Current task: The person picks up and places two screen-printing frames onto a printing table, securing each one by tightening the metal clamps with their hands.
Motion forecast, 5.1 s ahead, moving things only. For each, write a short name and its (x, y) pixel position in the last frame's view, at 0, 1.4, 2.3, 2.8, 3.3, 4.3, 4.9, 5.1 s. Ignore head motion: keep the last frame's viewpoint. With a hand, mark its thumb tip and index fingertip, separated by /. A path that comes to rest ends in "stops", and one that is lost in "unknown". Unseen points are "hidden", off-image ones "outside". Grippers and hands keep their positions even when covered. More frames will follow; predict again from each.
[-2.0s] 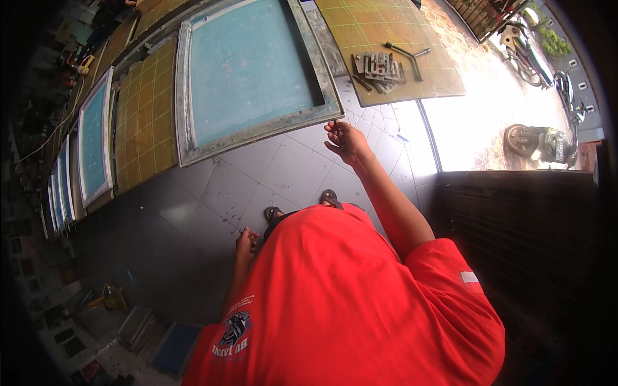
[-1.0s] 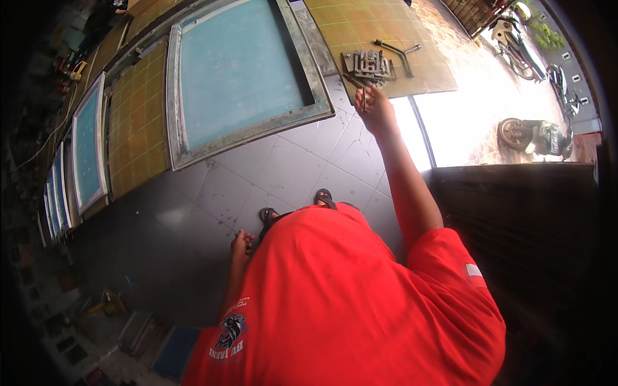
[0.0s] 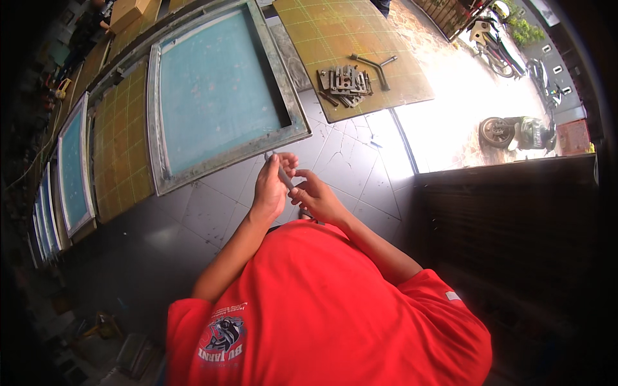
light blue screen-printing frame: (220, 95) (211, 91) (91, 191) (65, 206) (64, 193) (66, 184) stops
metal open-end wrench: (281, 174) (310, 98) hidden hidden hidden hidden (219, 336) (224, 344)
left hand: (273, 157)/(289, 157) (168, 158)/(158, 164) (99, 245)/(95, 248) (75, 243)/(71, 247) (71, 222)/(68, 223) (68, 224)/(69, 222) (145, 249)/(146, 248) (160, 237)/(160, 235)
right hand: (297, 187)/(293, 181) (291, 108)/(308, 112) (165, 203)/(174, 195) (107, 212)/(114, 203) (95, 200)/(101, 194) (103, 216)/(109, 209) (217, 333)/(221, 332) (224, 342)/(226, 341)

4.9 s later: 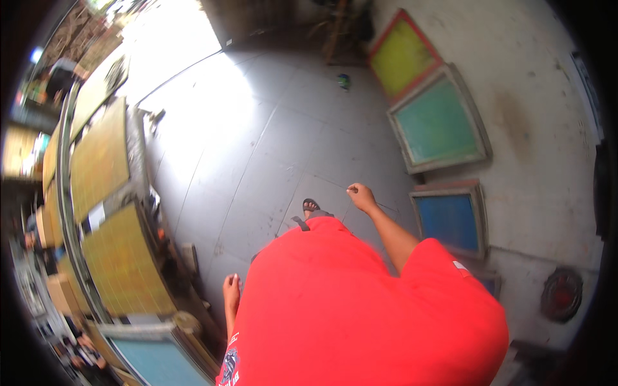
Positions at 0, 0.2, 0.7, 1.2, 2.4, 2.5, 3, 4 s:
yellow-green screen-printing frame: (401, 56) (401, 56) (401, 56) (405, 49) (359, 11) outside outside (109, 149)
metal open-end wrench: (353, 190) (369, 187) hidden hidden hidden hidden hidden hidden
left hand: (236, 275)/(239, 277) (232, 260)/(234, 264) (220, 152)/(218, 157) (222, 85)/(221, 90) (313, 61)/(298, 52) (313, 50)/(293, 37) (202, 48)/(189, 52) (122, 197)/(130, 201)
right hand: (347, 190)/(349, 189) (363, 185)/(366, 185) (356, 154)/(361, 155) (421, 59)/(427, 60) outside outside outside (132, 76)/(140, 72)

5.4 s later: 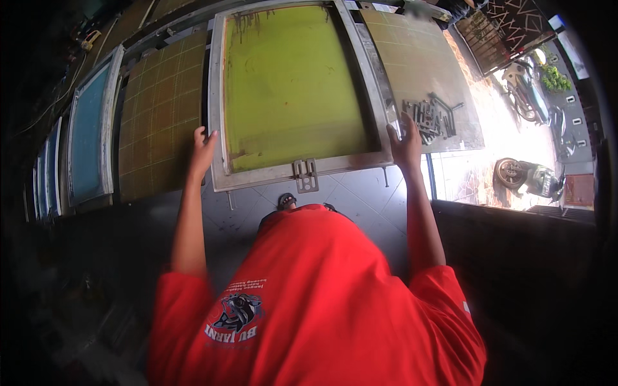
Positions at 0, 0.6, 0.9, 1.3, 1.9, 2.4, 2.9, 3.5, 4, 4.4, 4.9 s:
metal open-end wrench: (396, 125) hidden hidden hidden (424, 139) (351, 186) (328, 186) (337, 174) (338, 170) (344, 171) (315, 185)
left hand: (217, 127)/(205, 123) (236, 194)/(216, 175) (236, 193)/(214, 174) (238, 192)/(213, 173) (243, 189)/(214, 169) (252, 189)/(220, 166) (253, 192)/(222, 164) (252, 191)/(223, 164) (252, 167)/(233, 150) (255, 163)/(236, 141) (254, 162)/(237, 143)
right hand: (391, 124)/(403, 114) (450, 116)/(450, 114) (456, 122)/(456, 120) (432, 115)/(436, 117) (423, 142)/(420, 140) (356, 185)/(352, 180) (328, 183)/(326, 179) (340, 172)/(336, 167) (349, 177)/(348, 172) (346, 186)/(348, 182) (311, 196)/(317, 186)

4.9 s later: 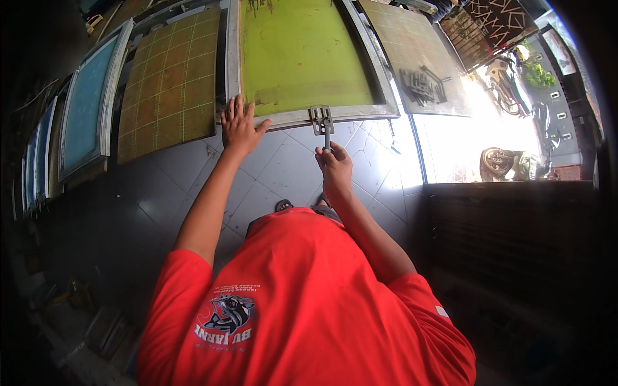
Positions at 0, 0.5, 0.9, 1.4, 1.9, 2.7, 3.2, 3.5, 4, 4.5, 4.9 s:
metal open-end wrench: (327, 140) (316, 138) (315, 135) (327, 135) (332, 133) (335, 109) (333, 103) (323, 105) (334, 134) (320, 143) (318, 140)
right hand: (325, 150)/(328, 143) (310, 143)/(310, 141) (307, 139)/(308, 138) (325, 141)/(321, 140) (330, 137)/(326, 149) (338, 109)/(344, 103) (333, 101)/(336, 95) (318, 90)/(324, 93) (333, 139)/(327, 141) (314, 146)/(310, 148) (312, 142)/(308, 143)

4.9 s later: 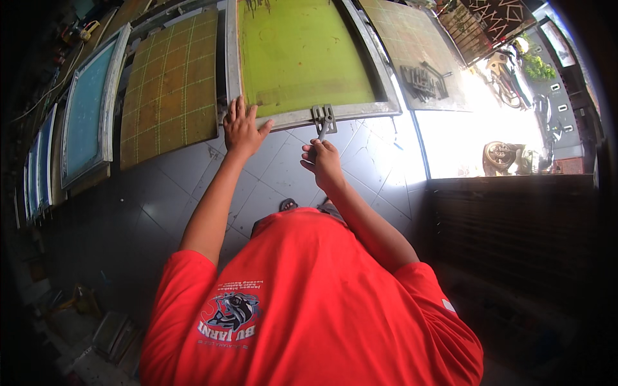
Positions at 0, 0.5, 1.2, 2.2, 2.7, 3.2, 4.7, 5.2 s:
metal open-end wrench: (321, 139) (334, 138) (336, 106) (344, 127) (310, 140) (314, 139) (307, 112) (306, 114)
right hand: (315, 141)/(311, 142) (333, 144)/(335, 141) (332, 115)/(345, 113) (347, 138)/(341, 144) (307, 148)/(302, 152) (310, 145)/(304, 148) (320, 115)/(325, 116) (322, 118)/(325, 116)

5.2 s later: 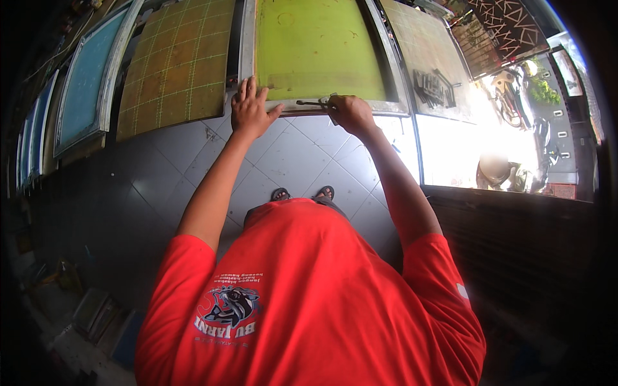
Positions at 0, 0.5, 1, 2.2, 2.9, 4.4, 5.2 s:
metal open-end wrench: (316, 103) (317, 108) (322, 103) (315, 103) (315, 102) (382, 110) hidden
left hand: (279, 106)/(264, 89) (271, 97)/(265, 82) (225, 162)/(231, 156) (228, 220)/(227, 223) (241, 210)/(239, 210) (335, 130)/(326, 93) (338, 131)/(330, 95)
right hand: (331, 110)/(334, 109) (333, 109)/(337, 108) (333, 109)/(338, 107) (331, 109)/(333, 107) (333, 107)/(331, 105) (381, 109)/(385, 104) (350, 115)/(349, 110)

